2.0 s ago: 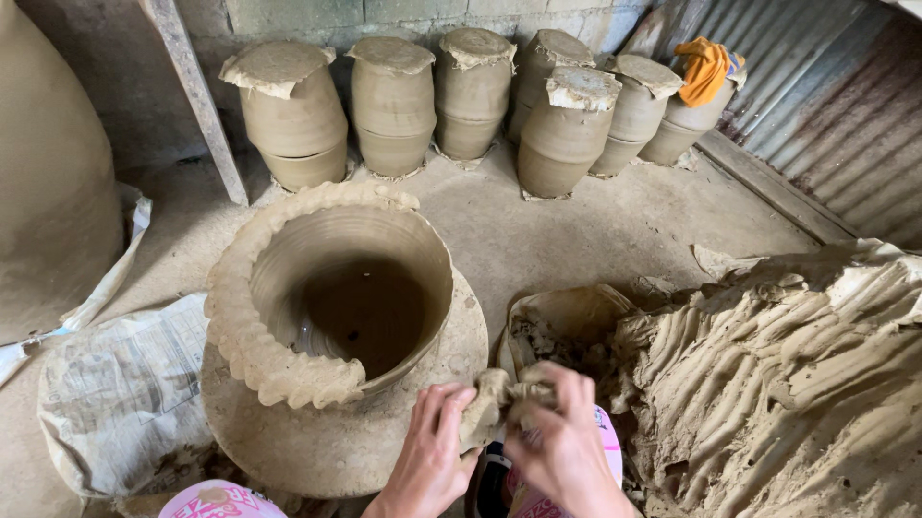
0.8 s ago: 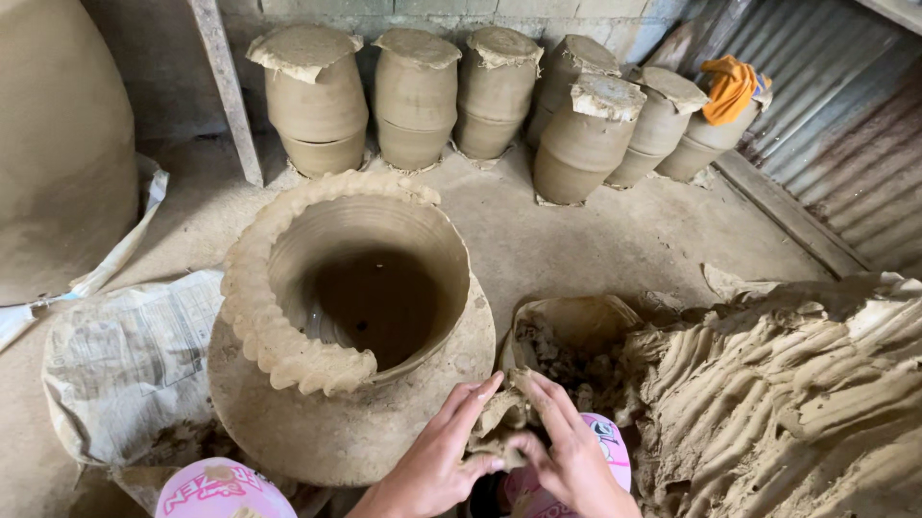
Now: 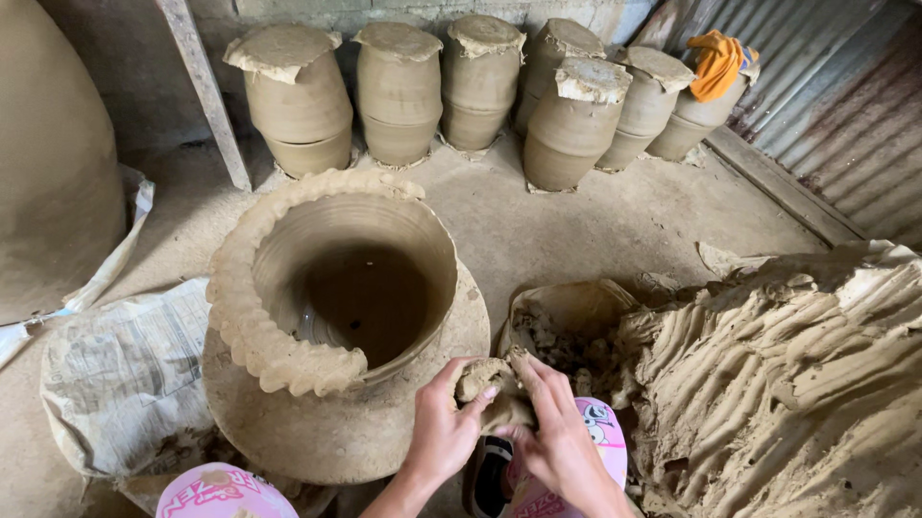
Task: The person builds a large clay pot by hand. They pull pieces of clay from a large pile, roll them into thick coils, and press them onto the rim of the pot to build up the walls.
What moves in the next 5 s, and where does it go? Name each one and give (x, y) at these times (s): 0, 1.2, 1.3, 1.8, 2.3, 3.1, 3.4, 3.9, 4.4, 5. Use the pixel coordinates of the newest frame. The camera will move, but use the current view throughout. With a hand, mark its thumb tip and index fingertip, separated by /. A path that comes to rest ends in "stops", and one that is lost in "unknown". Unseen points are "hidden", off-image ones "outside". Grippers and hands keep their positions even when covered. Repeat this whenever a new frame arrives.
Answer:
large lump of clay: (494, 394) (509, 403) (511, 399) (495, 373) (503, 374) (525, 374) (519, 378) (520, 378) (540, 381) (484, 426)
left hand: (495, 393)/(490, 362) (517, 417)/(481, 368) (515, 419)/(476, 363) (503, 388)/(475, 356) (508, 394)/(483, 356) (508, 399)/(506, 376) (507, 402)/(494, 375) (510, 402)/(492, 364) (516, 432)/(509, 374) (448, 386)/(504, 380)
right hand: (508, 424)/(523, 355) (536, 386)/(529, 352) (535, 393)/(529, 349) (532, 402)/(574, 341) (542, 389)/(546, 368) (525, 387)/(577, 360) (525, 393)/(564, 357) (531, 390)/(562, 358) (567, 385)/(569, 362) (672, 389)/(752, 336)

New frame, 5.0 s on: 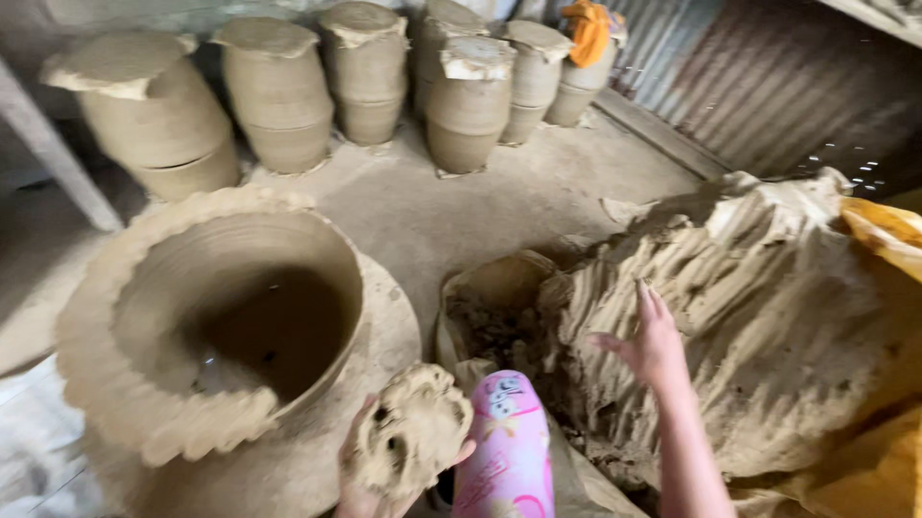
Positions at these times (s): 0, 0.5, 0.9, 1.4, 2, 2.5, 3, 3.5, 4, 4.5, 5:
large lump of clay: (412, 429) (417, 395) (418, 400) (543, 347) (532, 354) (517, 352) (521, 353) (530, 349) (531, 359) (528, 355) (523, 352)
small piece of clay: hidden hidden hidden hidden hidden hidden hidden hidden hidden (600, 431) (678, 396)
left hand: (368, 398)/(424, 377) (337, 372)/(397, 347) (348, 360)/(413, 335) (510, 314)/(550, 321) (501, 318)/(545, 319) (476, 318)/(521, 314) (484, 312)/(530, 311) (489, 322)/(530, 320) (485, 327)/(527, 319) (480, 328)/(521, 317) (476, 325)/(522, 312)
right hand: (589, 343)/(647, 279) (625, 330)/(651, 309) (587, 377)/(613, 384) (698, 396)/(706, 398) (638, 326)/(653, 316) (602, 380)/(649, 394) (624, 464)/(627, 452) (568, 368)/(557, 351) (638, 422)/(633, 416) (607, 450)/(592, 422) (656, 393)/(668, 394)

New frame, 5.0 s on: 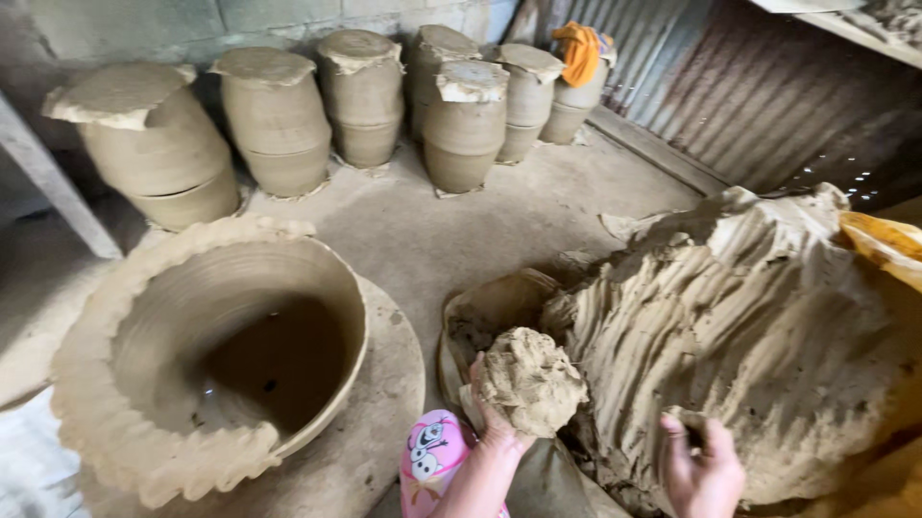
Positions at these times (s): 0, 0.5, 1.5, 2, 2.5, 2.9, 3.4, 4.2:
small piece of clay: (689, 423) (734, 429) (725, 437) (733, 437) (726, 438) (724, 435) (744, 438) (636, 381)
right hand: (666, 420)/(679, 421) (710, 422)/(714, 433) (728, 430)/(717, 440) (727, 432)/(725, 445) (701, 443)/(714, 443) (720, 434)/(716, 433) (745, 431)/(745, 445) (636, 383)/(626, 386)

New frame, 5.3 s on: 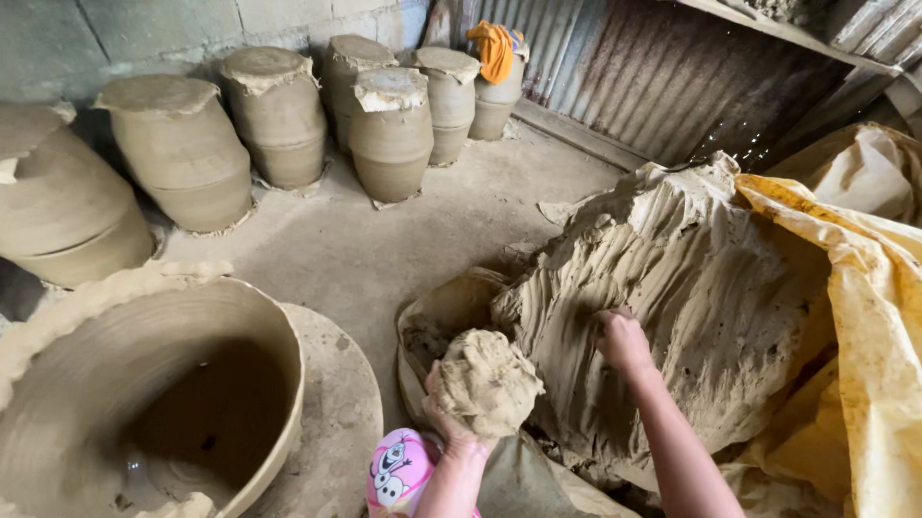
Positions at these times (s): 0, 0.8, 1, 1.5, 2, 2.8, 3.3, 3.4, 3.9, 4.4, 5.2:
large lump of clay: (486, 383) (473, 384) (474, 383) (491, 377) (412, 448) (407, 468) (414, 448) (417, 458) (393, 452) (427, 428) (421, 430)
left hand: (436, 363)/(470, 343) (422, 368)/(461, 346) (423, 371)/(461, 346) (378, 349)/(405, 310) (417, 461)/(345, 420) (356, 461)/(336, 402) (359, 436)/(353, 396) (367, 438)/(364, 403) (259, 486)/(319, 371) (355, 440)/(297, 411) (333, 439)/(356, 378)
right hand: (591, 334)/(590, 308) (662, 371)/(655, 363) (565, 405)/(568, 384) (546, 332)/(505, 321) (445, 366)/(415, 365) (441, 383)/(412, 382) (430, 382)/(401, 383) (426, 386)/(397, 387) (451, 363)/(421, 366) (445, 369)/(416, 373) (454, 349)/(422, 356)

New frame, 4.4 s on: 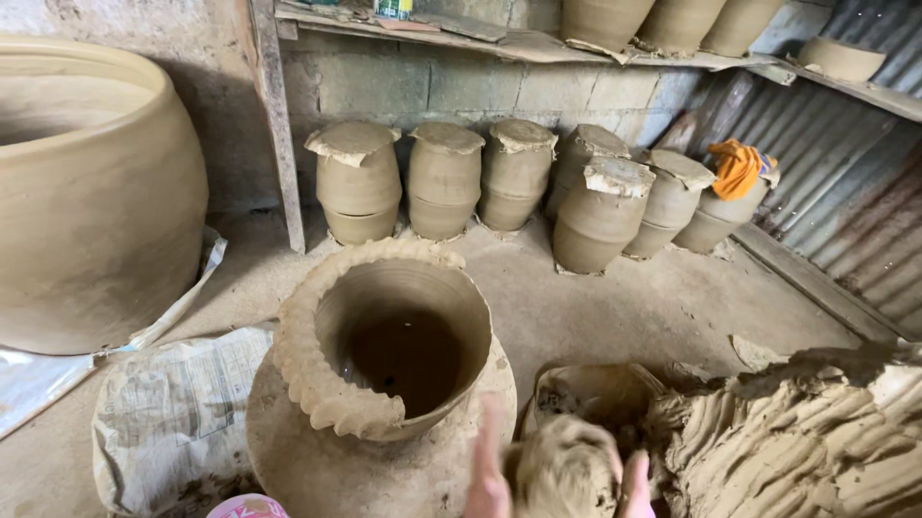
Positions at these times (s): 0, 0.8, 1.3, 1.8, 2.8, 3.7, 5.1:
large lump of clay: (566, 469) (564, 465) (567, 464) (573, 473) (587, 471) (591, 465) (603, 402)
left hand: (508, 439)/(480, 390) (503, 423)/(532, 389) (545, 461)/(510, 394) (559, 423)/(541, 364) (538, 459)/(518, 391) (539, 441)/(535, 385) (494, 507)/(438, 379)
right hand: (601, 428)/(568, 420) (619, 414)/(582, 407) (599, 408)/(563, 404) (606, 415)/(568, 411) (627, 416)/(588, 417) (619, 410)/(582, 417) (740, 364)/(673, 364)

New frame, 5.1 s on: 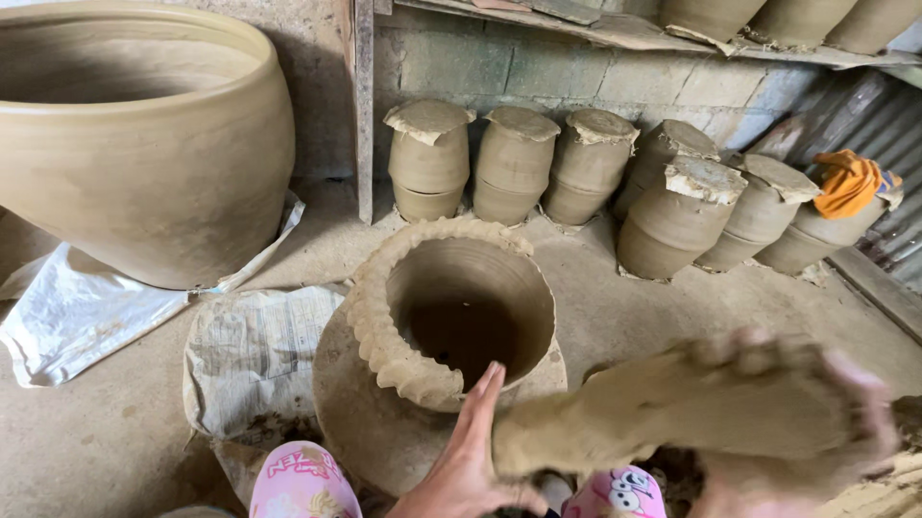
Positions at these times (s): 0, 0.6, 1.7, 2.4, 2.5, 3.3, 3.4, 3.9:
large lump of clay: (677, 410) (594, 384) (542, 366) (527, 371) (527, 370) (521, 373) stops
open clay pot with ridged rim: (452, 314) (452, 314) (462, 314) (467, 313) (467, 314) (477, 316) stops
round pottery wheel: (439, 386) (439, 386) (457, 390) (463, 386) (462, 386) (472, 387) stops
left hand: (545, 493)/(501, 361) (459, 423)/(481, 367) (432, 419)/(434, 382) (441, 427)/(446, 365) (433, 422)/(436, 378) (456, 434)/(440, 382) (442, 422)/(439, 387) (456, 418)/(449, 373)
right hand: (849, 396)/(766, 383) (732, 357)/(703, 352) (634, 318)/(610, 320) (602, 322)/(569, 322) (600, 324)/(567, 323) (579, 326)/(549, 324) (577, 326)/(546, 325) (568, 332)/(552, 336)

